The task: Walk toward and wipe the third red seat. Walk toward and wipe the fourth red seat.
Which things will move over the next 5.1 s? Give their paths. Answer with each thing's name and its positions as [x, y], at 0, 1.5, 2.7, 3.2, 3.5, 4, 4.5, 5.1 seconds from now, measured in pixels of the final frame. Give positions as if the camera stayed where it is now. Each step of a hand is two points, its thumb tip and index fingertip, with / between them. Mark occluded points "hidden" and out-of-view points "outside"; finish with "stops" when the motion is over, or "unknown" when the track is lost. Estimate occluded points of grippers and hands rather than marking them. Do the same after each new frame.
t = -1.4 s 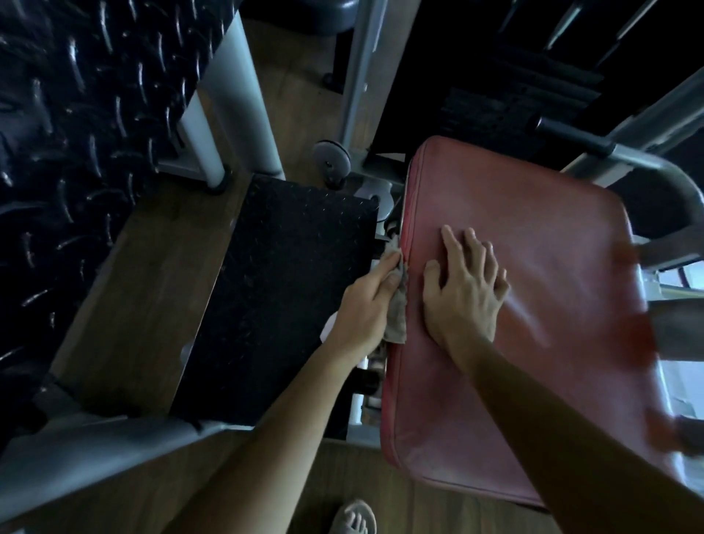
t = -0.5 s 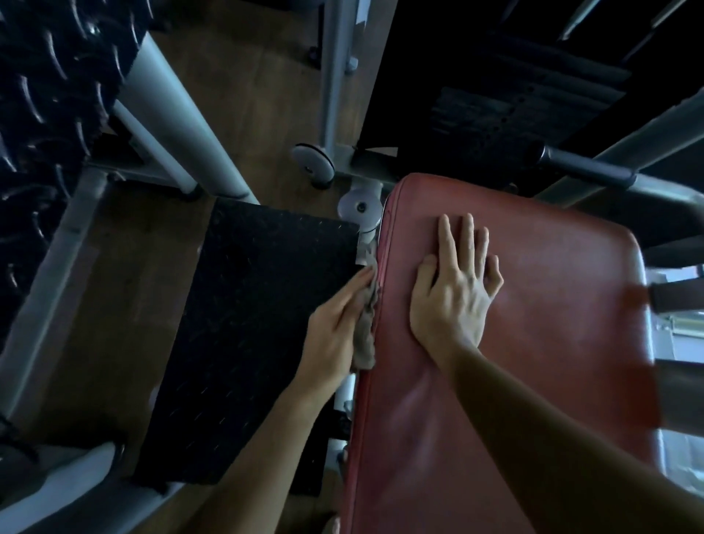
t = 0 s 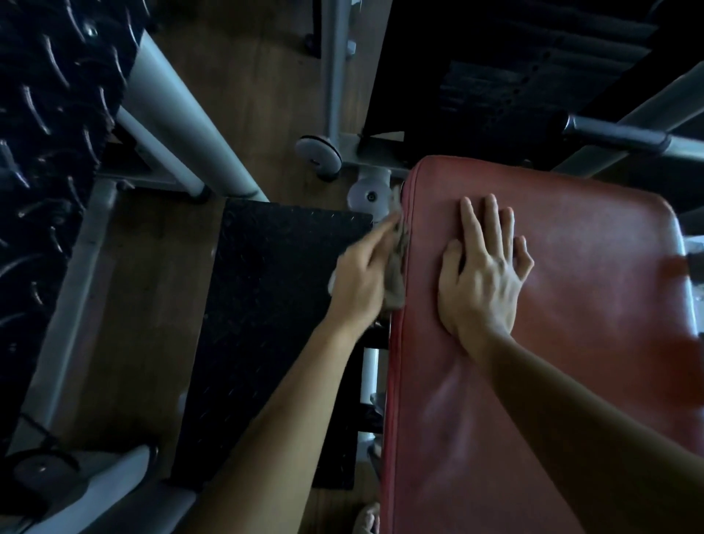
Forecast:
light gray cleaning cloth: [393, 262] [401, 257] [539, 324] [513, 331] [539, 332] outside hidden hidden
left hand: [392, 244]/[401, 223] [395, 233]/[395, 207] [542, 381]/[565, 336] [485, 389]/[443, 331] [491, 399]/[456, 341] [629, 417]/[569, 408] unknown
right hand: [461, 242]/[474, 202] [460, 244]/[473, 203] [614, 358]/[617, 313] [522, 370]/[516, 308] [542, 386]/[552, 326] outside unknown

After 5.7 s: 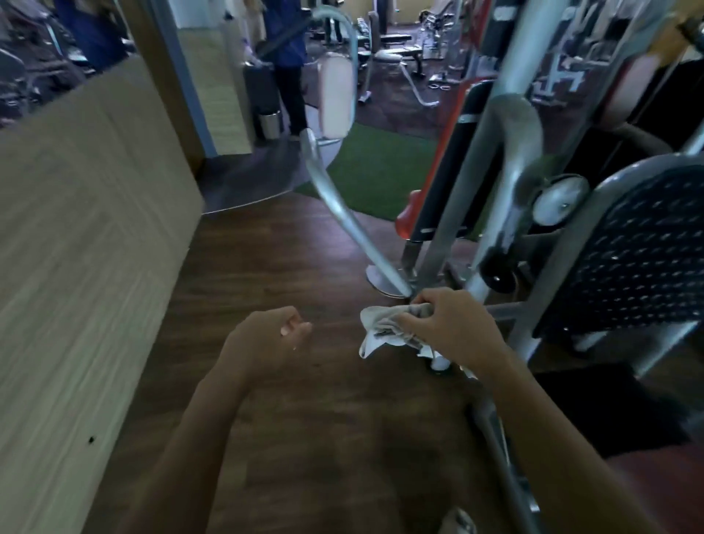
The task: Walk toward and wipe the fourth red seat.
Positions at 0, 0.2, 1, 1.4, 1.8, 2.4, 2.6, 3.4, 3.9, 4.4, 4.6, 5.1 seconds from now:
light gray cleaning cloth: [396, 329] [331, 311] [232, 189] [190, 155] [190, 139] [250, 112] [271, 110] [322, 98] [367, 101] [409, 116] [418, 127] [412, 179]
left hand: [312, 324]/[299, 337] [254, 305]/[246, 315] [179, 186]/[177, 195] [146, 144]/[144, 151] [158, 127]/[155, 134] [230, 100]/[226, 104] [253, 93]/[252, 100] [321, 86]/[316, 89] [374, 92]/[369, 94] [422, 112]/[418, 114] [432, 126]/[426, 124] [423, 180]/[427, 184]
right hand: [397, 313]/[416, 321] [333, 295]/[354, 304] [231, 176]/[247, 183] [192, 145]/[203, 151] [191, 130]/[201, 135] [252, 105]/[260, 112] [273, 102]/[279, 111] [326, 93]/[328, 98] [372, 95]/[372, 102] [414, 112]/[412, 117] [422, 123]/[420, 128] [412, 178]/[411, 182]

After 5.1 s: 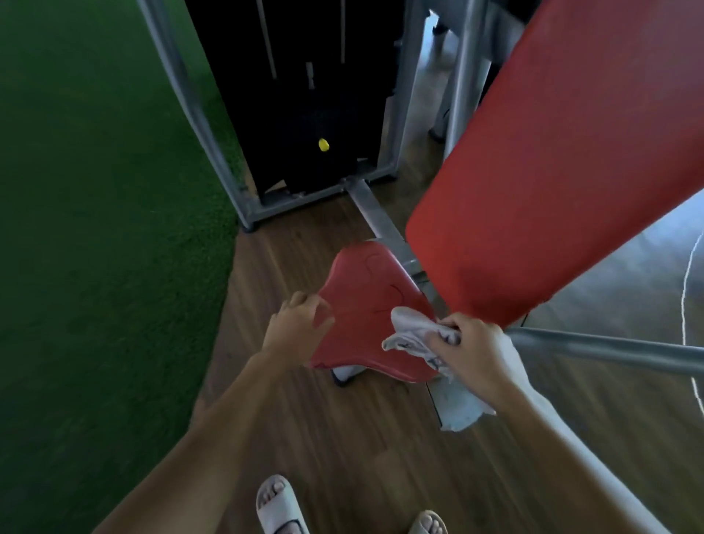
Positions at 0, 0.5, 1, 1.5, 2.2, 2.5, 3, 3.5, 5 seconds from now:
light gray cleaning cloth: [418, 337] [401, 337] [420, 328] [419, 327] [400, 351] [406, 332] [383, 345] [329, 305] [322, 296]
left hand: [335, 316]/[328, 310] [343, 316]/[313, 297] [354, 339]/[309, 300] [350, 336]/[307, 295] [351, 335]/[308, 293] [350, 335]/[309, 292] [347, 333]/[310, 293] [296, 316]/[301, 304] [291, 313]/[297, 300]
right hand: [427, 333]/[437, 337] [397, 339]/[410, 335] [412, 340]/[414, 320] [413, 331]/[417, 321] [396, 357]/[396, 346] [402, 343]/[404, 324] [378, 359]/[376, 336] [322, 313]/[320, 290] [317, 298]/[320, 282]

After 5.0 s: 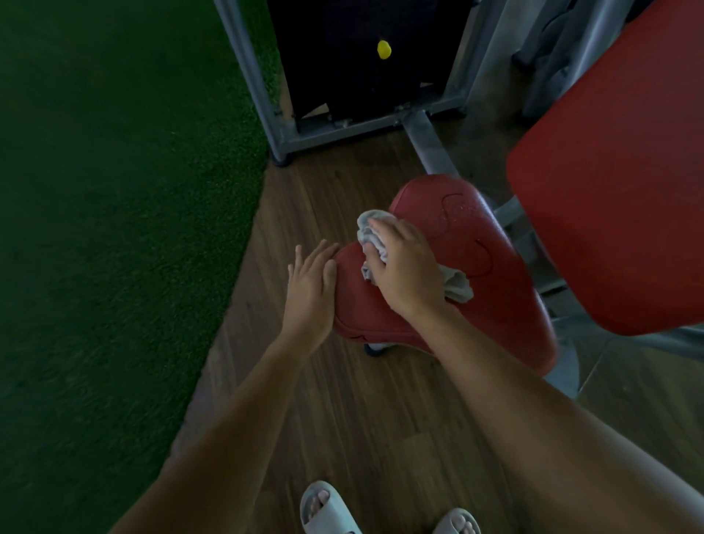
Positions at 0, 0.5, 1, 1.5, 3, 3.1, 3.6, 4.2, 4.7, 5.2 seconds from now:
light gray cleaning cloth: [376, 242] [380, 279] [396, 269] [469, 298] [466, 306] [466, 307] [403, 346] [387, 365] [359, 350] [367, 347]
left hand: [330, 262]/[339, 244] [338, 281]/[345, 257] [336, 268]/[341, 247] [358, 265]/[379, 234] [369, 260]/[384, 236] [367, 263]/[383, 240] [359, 263]/[385, 262] [357, 253]/[382, 255] [356, 260]/[382, 255] [355, 252]/[381, 258]
right hand: [369, 245]/[375, 222] [374, 290]/[377, 258] [395, 282]/[400, 254] [465, 314]/[469, 283] [454, 304]/[457, 279] [452, 304]/[455, 283] [392, 352]/[411, 321] [389, 365]/[408, 350] [368, 349]/[388, 328] [371, 344]/[387, 330]

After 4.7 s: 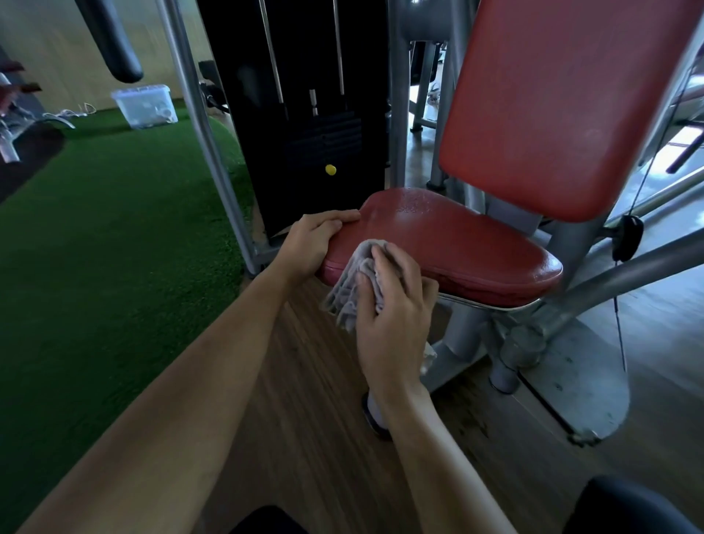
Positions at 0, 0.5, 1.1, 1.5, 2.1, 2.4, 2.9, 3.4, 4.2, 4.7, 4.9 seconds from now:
light gray cleaning cloth: [359, 284] [368, 288] [350, 291] [470, 304] [478, 302] [462, 295] [467, 292] [504, 315] [522, 291] [527, 294] [524, 298]
left hand: [337, 221]/[360, 217] [335, 221]/[360, 217] [334, 222]/[359, 218] [341, 215]/[362, 215] [384, 234]/[391, 223] [383, 231]/[391, 221] [381, 228]/[390, 222] [407, 228]/[395, 220] [398, 230]/[391, 216] stops
right hand: [368, 276]/[382, 246] [371, 281]/[382, 259] [368, 289]/[370, 265] [473, 302]/[485, 275] [477, 291]/[487, 275] [471, 288]/[479, 271] [482, 282]/[485, 269] [536, 300]/[550, 287] [554, 271]/[564, 265] [554, 281]/[565, 268] [545, 284]/[560, 272]

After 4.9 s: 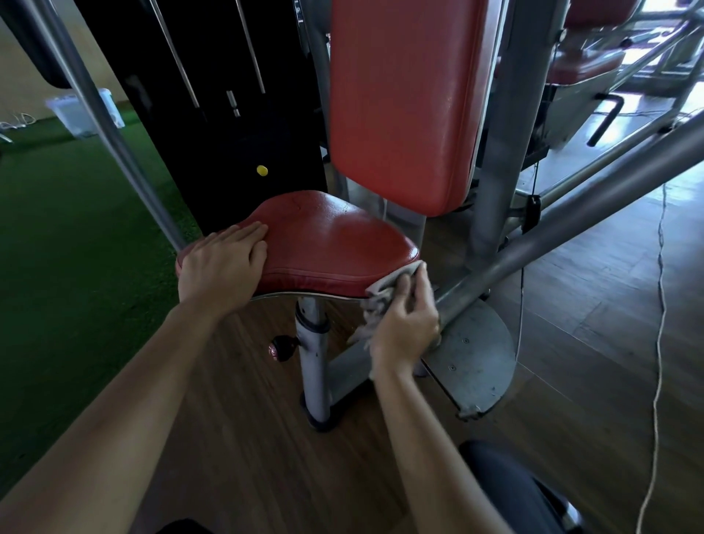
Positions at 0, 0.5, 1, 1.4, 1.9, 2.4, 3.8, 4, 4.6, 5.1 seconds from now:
light gray cleaning cloth: [387, 294] [368, 305] [368, 306] [372, 302] [351, 325] [348, 318] [389, 259] [355, 233] [364, 235] [394, 240]
left hand: [260, 241]/[262, 224] [260, 239]/[263, 223] [261, 239]/[262, 222] [259, 239]/[261, 225] [261, 238]/[263, 224] [260, 239]/[261, 224] [262, 237]/[261, 218] [264, 235]/[260, 214] [258, 222]/[228, 215] [253, 224]/[230, 218]
right hand: [402, 279]/[420, 265] [377, 294]/[410, 276] [381, 293]/[409, 274] [379, 295]/[408, 272] [361, 313]/[377, 293] [364, 307]/[382, 286] [398, 233]/[399, 211] [359, 212]/[351, 202] [364, 226]/[367, 225] [390, 222]/[390, 221]

